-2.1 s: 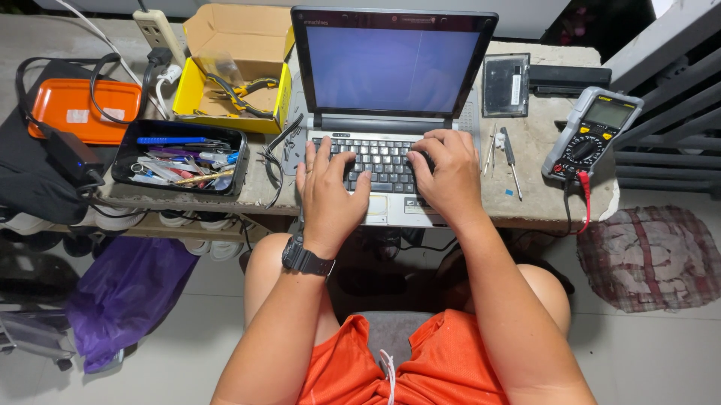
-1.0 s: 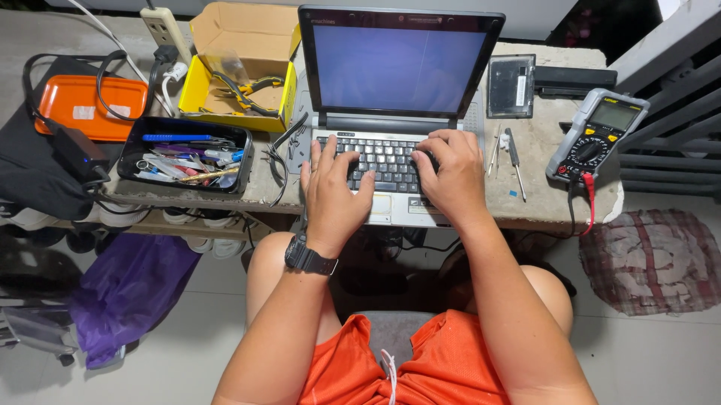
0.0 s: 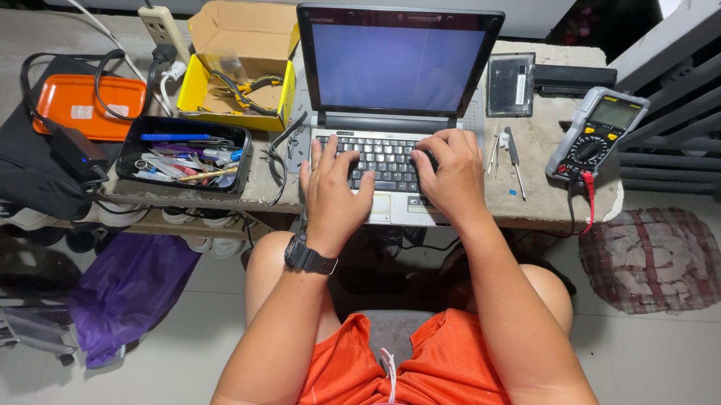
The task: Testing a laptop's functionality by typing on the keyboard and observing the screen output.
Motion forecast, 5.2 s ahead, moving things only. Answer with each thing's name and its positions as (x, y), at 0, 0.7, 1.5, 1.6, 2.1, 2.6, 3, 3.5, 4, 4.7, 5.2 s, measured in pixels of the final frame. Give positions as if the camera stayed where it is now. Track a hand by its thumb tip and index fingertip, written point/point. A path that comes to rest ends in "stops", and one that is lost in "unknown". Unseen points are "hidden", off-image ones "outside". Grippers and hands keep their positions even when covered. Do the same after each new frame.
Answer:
left hand: (371, 177)/(358, 158) (371, 173)/(362, 157) (377, 177)/(365, 161) (379, 177)/(367, 163) (385, 180)/(372, 155) (377, 181)/(368, 168) (377, 185)/(369, 158) (377, 184)/(370, 164) (376, 187)/(367, 160) (376, 182)/(367, 169) (374, 180)/(365, 166)
right hand: (416, 152)/(420, 150) (413, 151)/(417, 151) (394, 177)/(404, 161) (395, 177)/(405, 160) (391, 180)/(399, 159) (383, 181)/(391, 164) (381, 182)/(388, 163) (381, 181)/(391, 162) (380, 182)/(387, 154) (380, 183)/(385, 168) (381, 183)/(384, 167)

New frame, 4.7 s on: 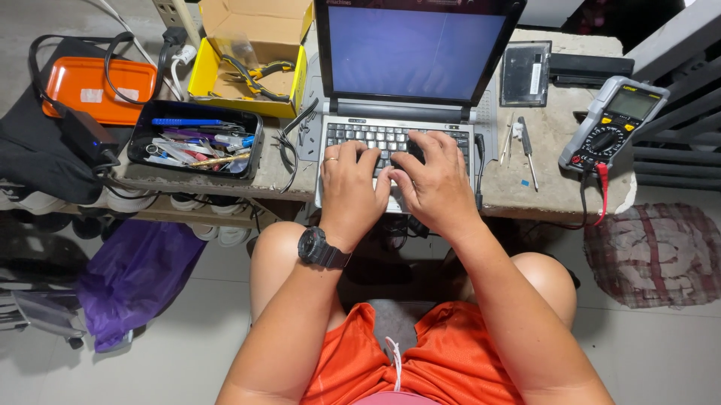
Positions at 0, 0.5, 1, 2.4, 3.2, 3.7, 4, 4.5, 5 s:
left hand: (386, 170)/(377, 157) (385, 168)/(376, 154) (391, 170)/(377, 141) (390, 172)/(377, 149) (390, 178)/(376, 143) (391, 177)/(378, 147) (392, 173)/(379, 160) (391, 175)/(378, 154) (389, 169)/(378, 169)

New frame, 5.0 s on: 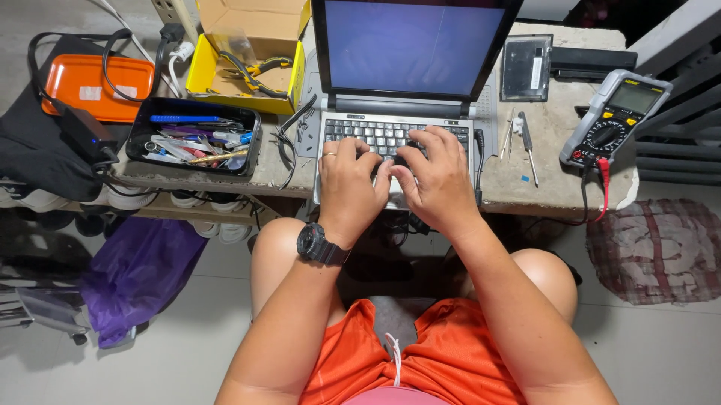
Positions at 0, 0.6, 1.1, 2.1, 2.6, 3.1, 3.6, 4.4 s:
right hand: (392, 168)/(402, 154) (394, 167)/(401, 148) (395, 165)/(403, 156) (396, 164)/(403, 153) (413, 146)/(427, 135) (393, 164)/(412, 120) (395, 159)/(410, 136) (400, 159)/(412, 144)

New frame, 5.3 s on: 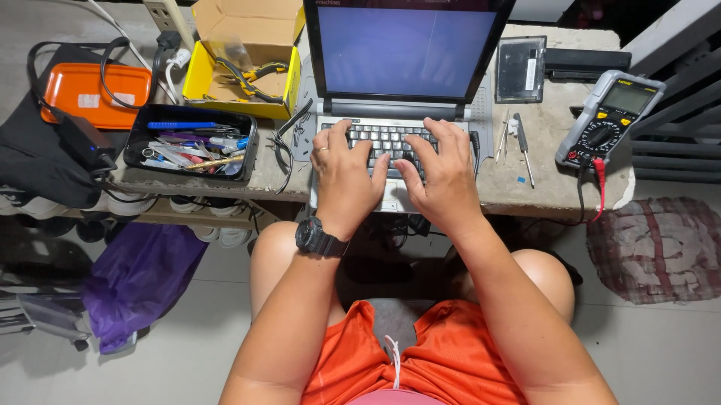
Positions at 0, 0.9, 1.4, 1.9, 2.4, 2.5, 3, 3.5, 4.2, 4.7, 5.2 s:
left hand: (384, 157)/(369, 149) (389, 163)/(382, 144) (390, 171)/(383, 165) (389, 168)/(382, 145) (397, 165)/(377, 138) (394, 162)/(372, 132) (392, 163)/(379, 150) (391, 169)/(386, 160) stops
right hand: (397, 160)/(409, 139) (397, 163)/(408, 142) (394, 164)/(411, 158) (400, 158)/(413, 128) (400, 161)/(414, 141) (400, 160)/(415, 138) (405, 158)/(412, 137) (410, 156)/(413, 150) stops

